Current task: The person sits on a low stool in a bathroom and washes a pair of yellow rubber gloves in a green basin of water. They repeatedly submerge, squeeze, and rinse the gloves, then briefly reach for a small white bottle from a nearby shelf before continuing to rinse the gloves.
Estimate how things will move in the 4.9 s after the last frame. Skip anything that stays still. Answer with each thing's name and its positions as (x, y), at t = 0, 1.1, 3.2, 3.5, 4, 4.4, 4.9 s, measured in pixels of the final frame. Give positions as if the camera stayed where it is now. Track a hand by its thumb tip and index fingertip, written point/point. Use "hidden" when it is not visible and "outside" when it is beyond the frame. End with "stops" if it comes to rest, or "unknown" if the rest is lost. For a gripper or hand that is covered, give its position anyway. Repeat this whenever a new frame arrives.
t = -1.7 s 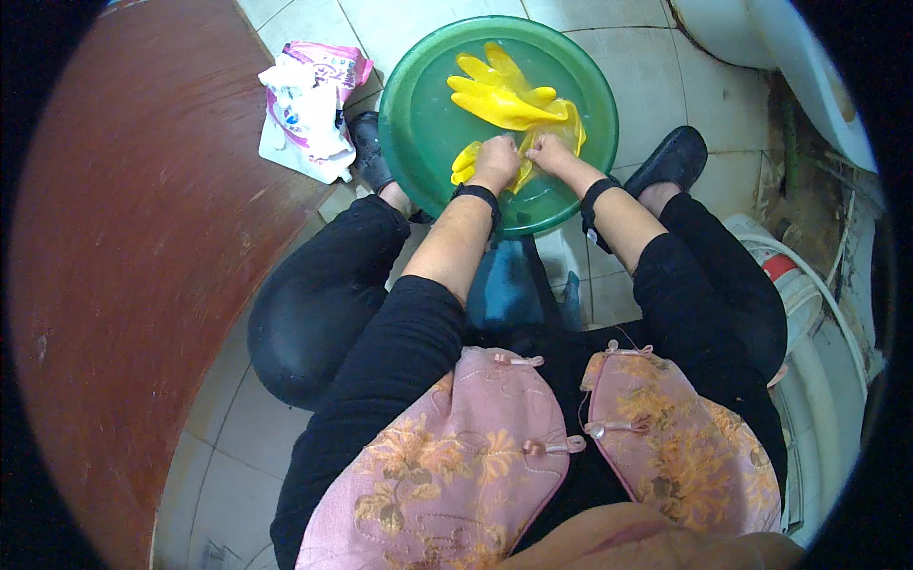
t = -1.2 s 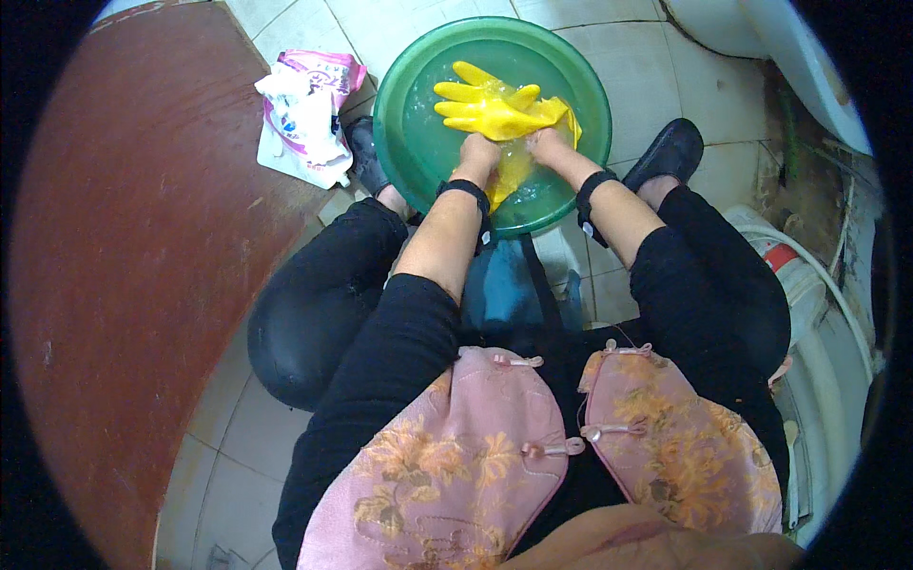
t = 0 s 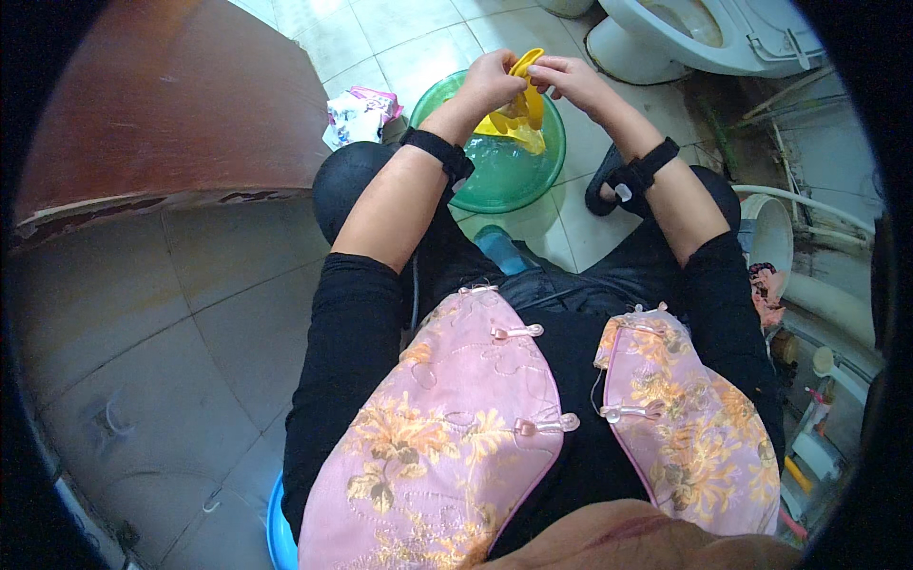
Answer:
yellow rubber glove: (525, 107) (532, 147) hidden hidden (519, 118) (526, 113) (527, 129)
left hand: (526, 82)/(522, 70) (498, 118)/(503, 114) (540, 88)/(534, 79) (519, 76)/(512, 68) (511, 77)/(506, 63) (519, 75)/(513, 62) (507, 79)/(505, 66)
right hand: (531, 71)/(528, 76) (567, 163)/(565, 161) (497, 151)/(496, 149) (498, 126)/(496, 128) (515, 178)/(514, 175) (523, 186)/(520, 185) (526, 113)/(525, 117)

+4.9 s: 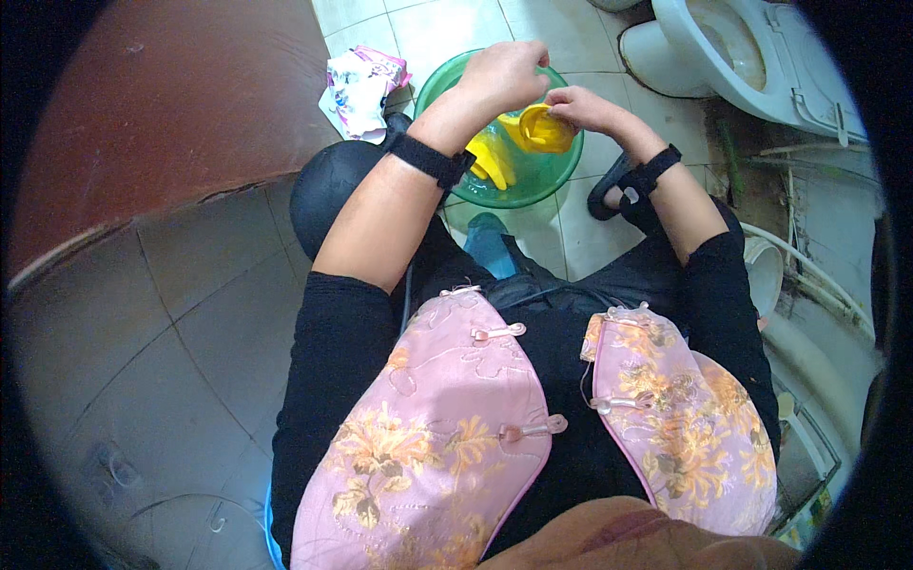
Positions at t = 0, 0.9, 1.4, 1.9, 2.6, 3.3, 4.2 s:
yellow rubber glove: (545, 128) (560, 91) (587, 92) (559, 76) (573, 121) (572, 108) (557, 85)
left hand: (543, 79)/(541, 63) (582, 88)/(569, 59) (610, 56)/(627, 62) (530, 47)/(540, 52) (519, 147)/(526, 139) (558, 94)/(554, 83) (535, 59)/(543, 54)
right hand: (548, 111)/(545, 115) (570, 58)/(562, 55) (592, 79)/(573, 86) (603, 66)/(595, 69) (583, 111)/(582, 109) (586, 84)/(575, 72) (585, 85)/(577, 68)

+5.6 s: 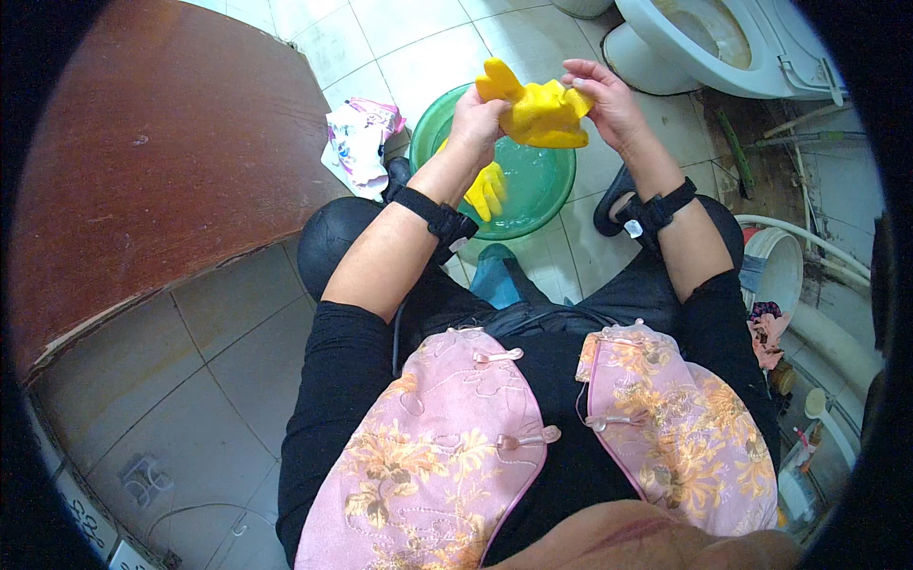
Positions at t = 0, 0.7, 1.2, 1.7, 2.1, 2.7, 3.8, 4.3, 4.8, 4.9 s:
yellow rubber glove: (538, 113) (525, 109) (521, 107) (526, 111) (538, 120) (541, 140) (538, 161) (537, 167) (537, 166) (536, 155)
left hand: (509, 103)/(509, 83) (498, 94)/(497, 80) (493, 92)/(491, 75) (500, 85)/(484, 71) (542, 117)/(533, 100) (540, 100)/(540, 101) (532, 82)/(548, 77) (527, 73)/(538, 81) (540, 73)/(545, 78) (541, 68)/(542, 67)
right hand: (574, 80)/(564, 66) (552, 100)/(546, 77) (556, 94)/(551, 88) (559, 80)/(557, 75) (557, 84)/(550, 73) (531, 127)/(519, 99) (511, 155)/(504, 134) (506, 146)/(500, 130) (508, 138)/(502, 120) (514, 134)/(507, 115)

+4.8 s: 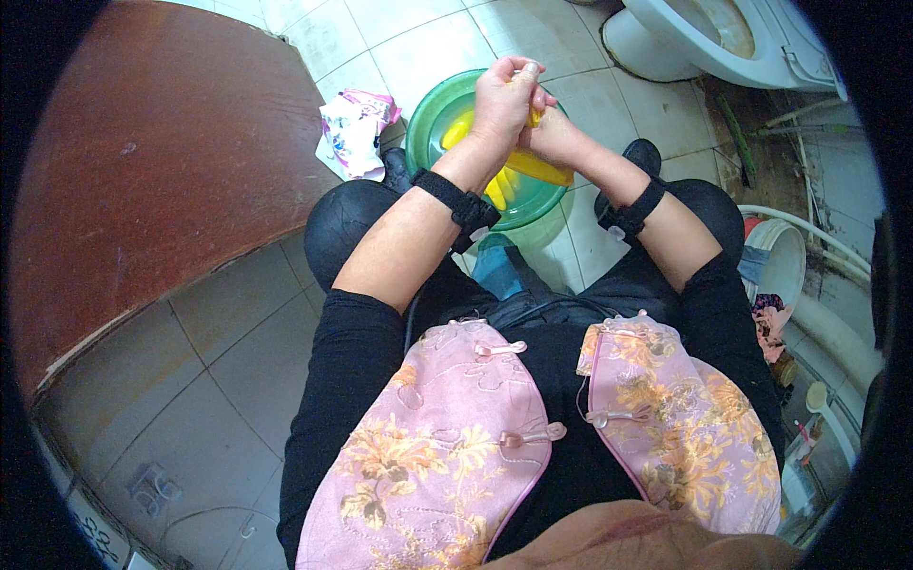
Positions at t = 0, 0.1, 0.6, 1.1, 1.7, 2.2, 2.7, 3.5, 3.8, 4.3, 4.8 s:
yellow rubber glove: (535, 157) (534, 147) (562, 95) (571, 86) (572, 79) (570, 76) (562, 105) (543, 113) (563, 99) (563, 99) (553, 99)
left hand: (537, 62)/(542, 67) (538, 57)/(538, 56) (556, 87)/(544, 50) (591, 142)/(581, 108) (566, 142)/(567, 137) (566, 139)/(565, 124) (534, 96)/(536, 98) (532, 76)/(534, 89) (544, 86)/(538, 79) (538, 128)/(530, 99) (510, 77)/(516, 64)
right hand: (505, 128)/(498, 110) (510, 125)/(503, 105) (558, 75)/(553, 58) (568, 57)/(551, 45) (566, 62)/(558, 71) (561, 63)/(551, 65) (561, 79)/(556, 83) (551, 101)/(548, 100) (571, 68)/(564, 74) (595, 56)/(580, 60) (569, 68)/(554, 72)

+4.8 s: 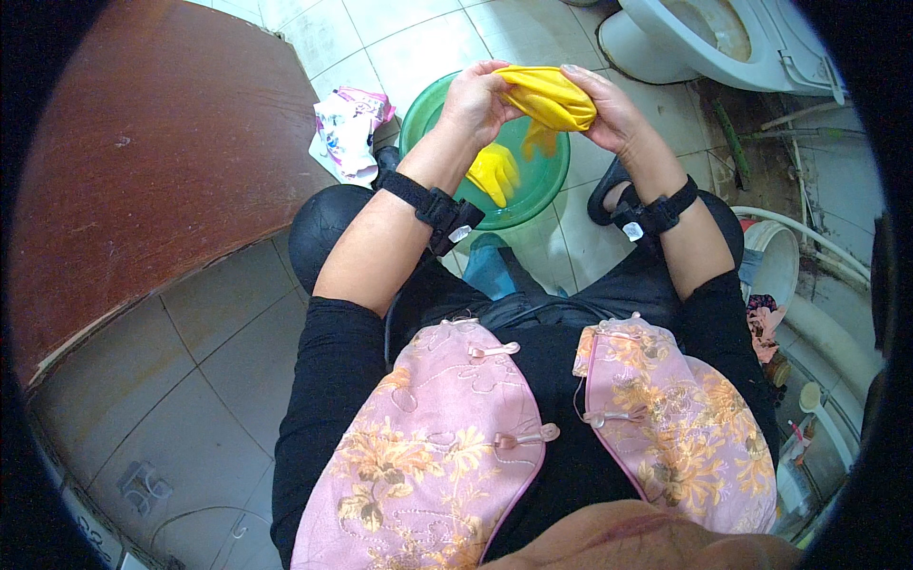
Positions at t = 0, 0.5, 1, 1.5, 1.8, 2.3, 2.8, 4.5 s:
yellow rubber glove: (548, 98) (534, 100) (555, 106) (538, 89) stops
left hand: (505, 76)/(512, 64) (505, 75)/(522, 78) (555, 110)/(547, 93) (527, 80)/(528, 74) (521, 78)/(519, 69) (517, 75)/(516, 67) (517, 77)/(516, 69) (530, 88)/(524, 78)
right hand: (564, 68)/(549, 72) (556, 75)/(551, 73) (572, 66)/(562, 71) (547, 79)/(537, 93) (544, 92)/(543, 102) (553, 91)/(543, 95) (536, 101)/(529, 104) (539, 111)/(537, 94)

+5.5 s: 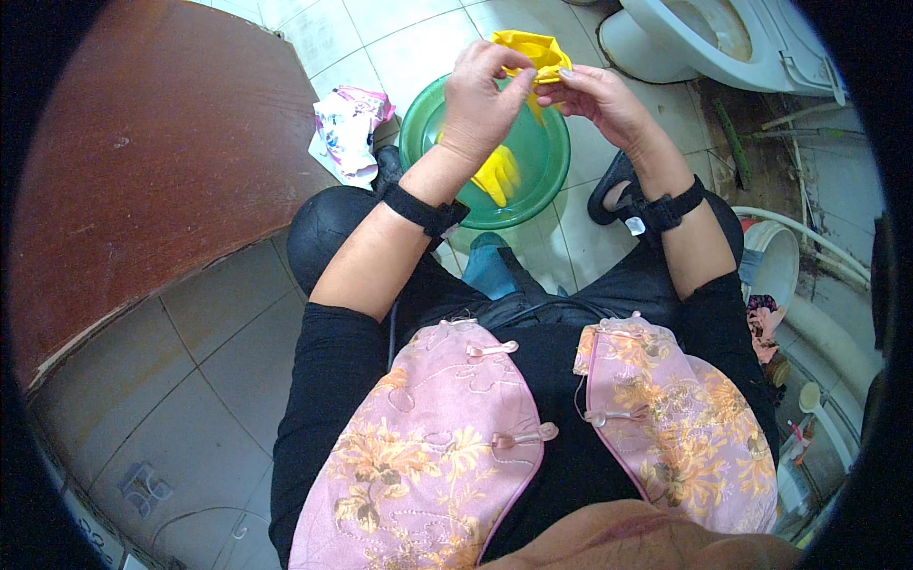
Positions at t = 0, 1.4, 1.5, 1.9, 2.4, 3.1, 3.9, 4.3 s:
yellow rubber glove: (532, 61) (537, 73) (539, 71) (540, 77) (536, 65) (539, 78) (535, 96) (538, 96)
left hand: (526, 73)/(522, 65) (537, 87)/(531, 86) (539, 87)/(531, 85) (536, 83)/(532, 80) (542, 85)/(535, 77) (536, 88)/(528, 83) (534, 89)/(530, 86) (536, 87)/(536, 88)
right hand: (563, 71)/(542, 78) (557, 78)/(539, 91) (559, 77)/(540, 90) (565, 74)/(546, 84) (558, 76)/(541, 87) (550, 82)/(538, 93) stops

